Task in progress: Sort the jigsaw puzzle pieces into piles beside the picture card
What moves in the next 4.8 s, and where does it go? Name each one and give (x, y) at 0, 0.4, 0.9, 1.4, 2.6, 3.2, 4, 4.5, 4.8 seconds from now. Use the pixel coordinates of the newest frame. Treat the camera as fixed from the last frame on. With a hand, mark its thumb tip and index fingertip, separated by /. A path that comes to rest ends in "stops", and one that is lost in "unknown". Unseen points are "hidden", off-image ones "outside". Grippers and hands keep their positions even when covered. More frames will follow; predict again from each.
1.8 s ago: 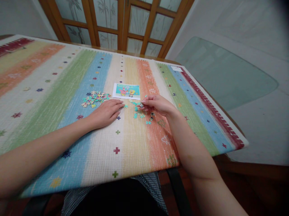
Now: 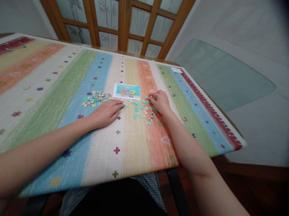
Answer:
right hand: (149, 97)/(148, 96) (147, 98)/(147, 97) (146, 96)/(145, 93) (144, 93)/(147, 94) (150, 93)/(152, 96) (153, 96)/(154, 99) (154, 98)/(155, 100) (152, 95)/(151, 96) (142, 100)/(140, 101)

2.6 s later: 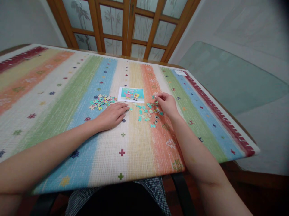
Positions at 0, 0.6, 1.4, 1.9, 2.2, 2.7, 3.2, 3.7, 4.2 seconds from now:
right hand: (154, 96)/(156, 99) (157, 99)/(158, 101) (157, 100)/(159, 103) (155, 98)/(155, 99) (146, 103)/(144, 104) (136, 112)/(133, 111) stops

